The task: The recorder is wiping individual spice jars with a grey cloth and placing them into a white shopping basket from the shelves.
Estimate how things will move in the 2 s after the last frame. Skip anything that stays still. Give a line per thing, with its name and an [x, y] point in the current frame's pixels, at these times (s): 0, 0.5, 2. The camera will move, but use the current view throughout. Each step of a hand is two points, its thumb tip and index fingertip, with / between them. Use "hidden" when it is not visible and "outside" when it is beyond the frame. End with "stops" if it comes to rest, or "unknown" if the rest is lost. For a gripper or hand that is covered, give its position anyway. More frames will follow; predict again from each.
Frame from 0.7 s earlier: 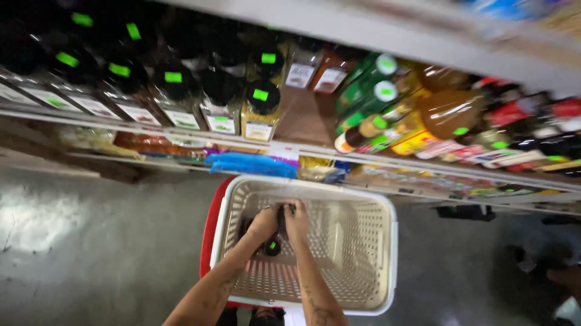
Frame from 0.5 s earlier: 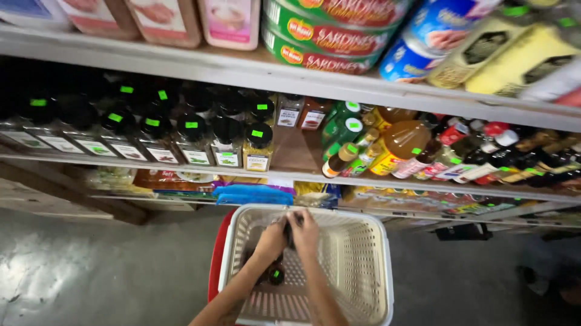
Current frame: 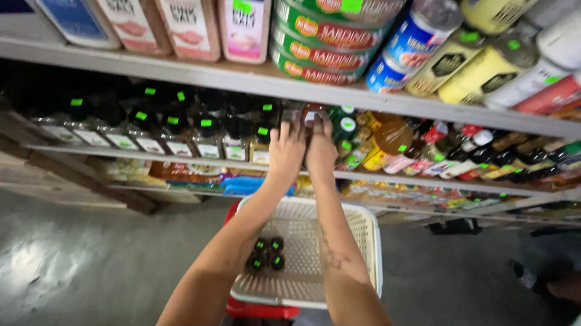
clear spice jar with black lid and white label: [291, 114] hidden [304, 214]
red spice jar with black lid: [311, 116] hidden [319, 251]
left hand: [298, 138]/[301, 120] [297, 104]/[299, 89] [304, 250]/[305, 220]
right hand: [313, 131]/[317, 114] [308, 108]/[318, 91] [310, 263]/[322, 242]

